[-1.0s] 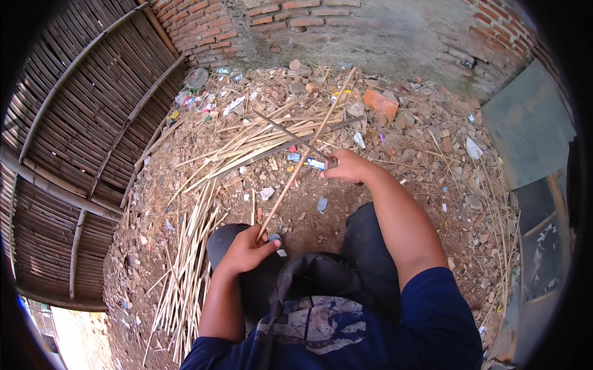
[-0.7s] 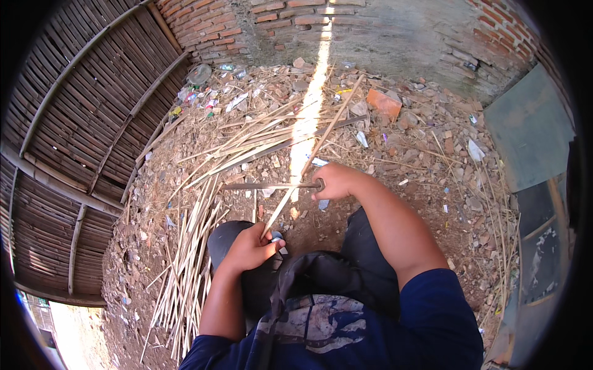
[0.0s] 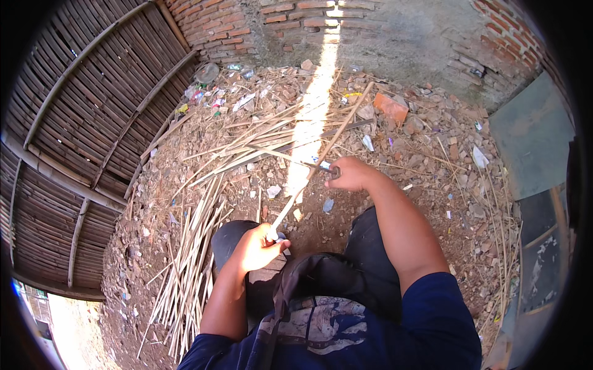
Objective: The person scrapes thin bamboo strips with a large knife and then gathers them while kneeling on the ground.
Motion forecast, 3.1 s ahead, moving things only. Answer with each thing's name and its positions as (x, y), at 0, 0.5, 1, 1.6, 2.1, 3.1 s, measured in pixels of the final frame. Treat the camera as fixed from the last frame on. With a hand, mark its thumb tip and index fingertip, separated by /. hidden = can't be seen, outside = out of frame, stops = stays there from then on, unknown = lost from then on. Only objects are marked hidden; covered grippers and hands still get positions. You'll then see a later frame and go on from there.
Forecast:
large knife: (295, 159) (284, 177) (284, 178) (299, 142) (316, 127) (413, 126)
thin bamboo strip: (322, 159) (324, 163) (326, 160) (317, 146) (315, 149) (279, 81)
left hand: (289, 244)/(275, 243) (289, 245)/(275, 243) (288, 246)/(272, 246) (283, 240)/(271, 241) (284, 242)/(269, 241) (226, 105)/(215, 92)
right hand: (329, 187)/(332, 171) (326, 197)/(328, 183) (326, 194)/(329, 183) (327, 181)/(332, 170) (338, 168)/(337, 158) (393, 135)/(394, 139)

